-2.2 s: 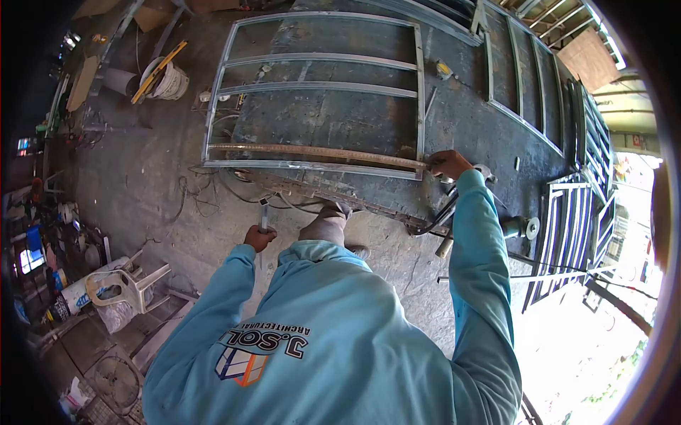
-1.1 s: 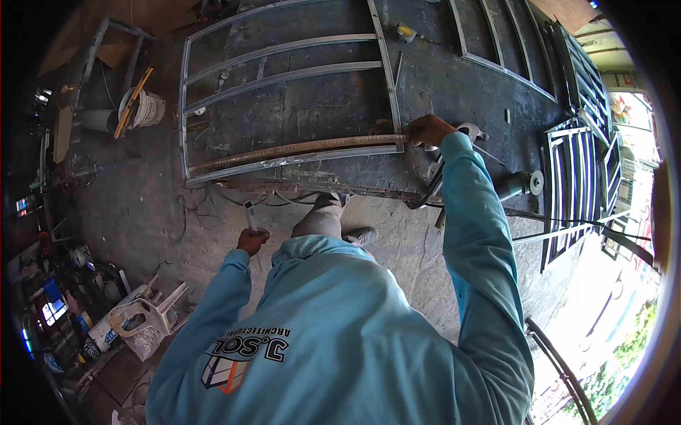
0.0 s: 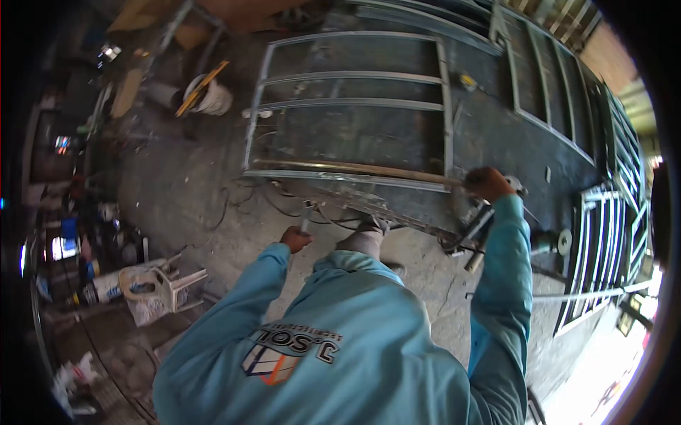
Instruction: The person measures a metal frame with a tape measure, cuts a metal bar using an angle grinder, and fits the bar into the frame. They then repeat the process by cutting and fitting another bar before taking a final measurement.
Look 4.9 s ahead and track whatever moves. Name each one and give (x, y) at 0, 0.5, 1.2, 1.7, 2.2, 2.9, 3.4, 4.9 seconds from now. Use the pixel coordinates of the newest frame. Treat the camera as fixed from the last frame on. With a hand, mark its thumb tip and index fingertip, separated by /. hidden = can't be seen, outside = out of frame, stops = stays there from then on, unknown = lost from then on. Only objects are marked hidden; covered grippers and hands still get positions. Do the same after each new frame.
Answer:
tape measure: (471, 186) (489, 289) (446, 342) (440, 348) (439, 328) (438, 277) (425, 288) (408, 312)
short square metal bar: (304, 221) (224, 165) (360, 190) (368, 209) (371, 178) (339, 73) (352, 146) hidden
left hand: (312, 238)/(308, 239) (197, 137)/(218, 135) (325, 165)/(357, 167) (343, 183)/(371, 189) (358, 152)/(380, 164) (335, 89)/(329, 101) (368, 161)/(372, 149) (434, 81)/(437, 75)
right hand: (468, 189)/(466, 183) (486, 289)/(484, 276) (441, 340)/(442, 330) (436, 346)/(437, 336) (433, 329)/(440, 310) (453, 264)/(443, 264) (433, 270)/(430, 268) (419, 303)/(416, 298)

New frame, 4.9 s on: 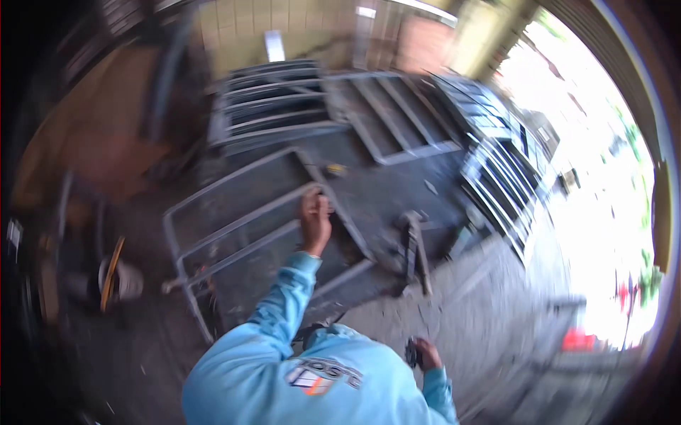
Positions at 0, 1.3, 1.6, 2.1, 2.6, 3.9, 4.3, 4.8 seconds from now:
tape measure: (413, 353) (465, 360) (448, 339) (435, 329) (457, 290) (499, 241) stops
small pale marking chalk: (431, 187) (431, 187) (431, 187) (431, 187) (431, 187) (433, 186) (431, 179) (499, 242)
left hand: (324, 197)/(322, 189) (418, 320)/(413, 322) (430, 331)/(423, 328) (430, 335)/(425, 332) (400, 328)/(397, 328) (429, 191)/(425, 187) (426, 180)/(423, 178) (492, 244)/(490, 242)
right hand: (414, 342)/(409, 341) (464, 352)/(462, 349) (446, 346)/(443, 335) (438, 338)/(426, 328) (459, 299)/(449, 292) (497, 246)/(496, 246) (495, 246)/(494, 245) (500, 247)/(497, 239)

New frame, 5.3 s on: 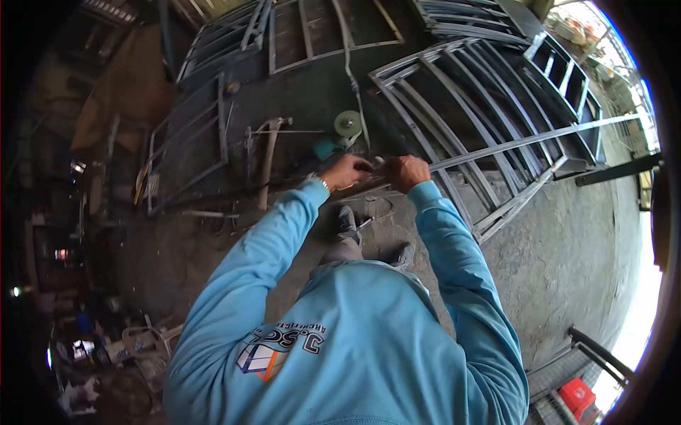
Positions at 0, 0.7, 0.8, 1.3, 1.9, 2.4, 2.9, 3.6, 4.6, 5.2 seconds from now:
tape measure: (392, 170) (403, 172) (406, 173) (412, 168) (431, 164) (438, 165) (440, 166) (440, 165) (434, 234) (363, 209)
small pale marking chalk: (378, 161) (424, 144) (432, 151) (427, 146) (459, 159) (421, 187) (419, 174) (417, 172) (447, 235) hidden
left hand: (369, 175)/(371, 166) (389, 181)/(384, 174) (393, 180)/(388, 174) (403, 177)/(398, 171) (416, 172)/(417, 160) (424, 174)/(429, 161) (422, 172)/(428, 161) (423, 171)/(427, 160) (416, 233)/(421, 230) (345, 220)/(341, 218)
right hand: (385, 168)/(390, 168) (421, 150)/(423, 152) (429, 159)/(429, 160) (423, 152)/(422, 152) (458, 165)/(461, 163) (421, 194)/(421, 193) (419, 182)/(421, 181) (415, 181)/(419, 181) (446, 216)/(426, 223) (358, 200)/(357, 197)

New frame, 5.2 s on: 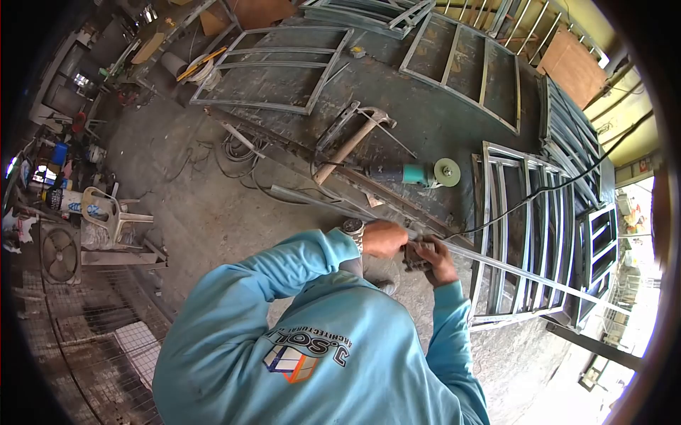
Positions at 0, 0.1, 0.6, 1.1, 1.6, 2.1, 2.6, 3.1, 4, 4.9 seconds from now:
tape measure: (418, 255) (422, 222) (435, 142) stops
long square metal bar: (468, 254) (468, 254) (468, 254) (468, 254) (468, 254) (468, 254) (458, 250) (430, 239) (412, 241) (404, 239)
teal angle grinder: (413, 174) (413, 174) (412, 177) (371, 172) (255, 197) (423, 306) (428, 342) (411, 295) (406, 282) (413, 273)
left hand: (396, 253)/(393, 248) (395, 220)/(398, 210) (383, 178)/(386, 155) (336, 170)/(348, 154) (242, 232)/(241, 219) (380, 332)/(395, 309) (410, 242)/(408, 234) (362, 218)/(350, 206) (364, 220)/(357, 210) (365, 219)/(356, 210)
right hand: (421, 247)/(417, 240) (422, 214)/(420, 208) (433, 129)/(439, 132) (444, 170)/(446, 169) (372, 279)/(373, 274) (420, 315)/(428, 299) (439, 354)/(437, 328) (419, 277)/(415, 274) (413, 247)/(408, 253) (413, 238)/(411, 244)

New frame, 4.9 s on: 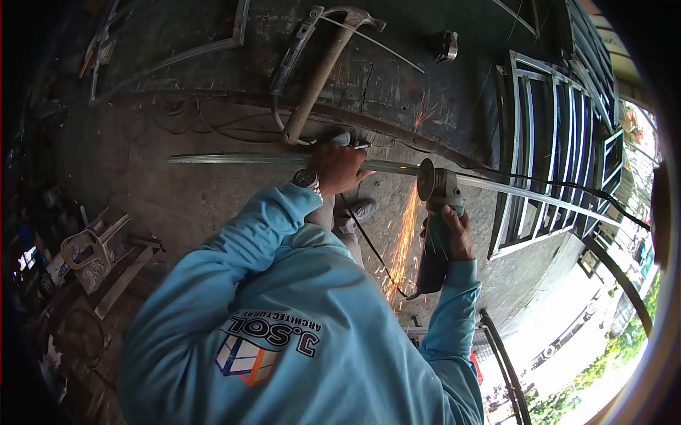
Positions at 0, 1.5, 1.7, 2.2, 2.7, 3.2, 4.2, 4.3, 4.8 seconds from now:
teal angle grinder: (439, 225) (436, 239) (436, 237) (437, 234) (437, 228) (436, 234) (437, 230) (438, 229) (438, 224)
left hand: (371, 173)/(355, 161) (366, 173)/(367, 154) (367, 172)/(368, 154) (368, 173)/(367, 153) (369, 175)/(367, 158) (370, 178)/(369, 159) (366, 169)/(367, 152) stops
right hand: (445, 207)/(437, 201) (449, 219)/(435, 216) (446, 218)/(436, 212) (444, 213)/(437, 208) (444, 207)/(437, 201) (444, 215)/(433, 213) (446, 210)/(436, 208) (447, 207)/(436, 207) (446, 205)/(440, 200)

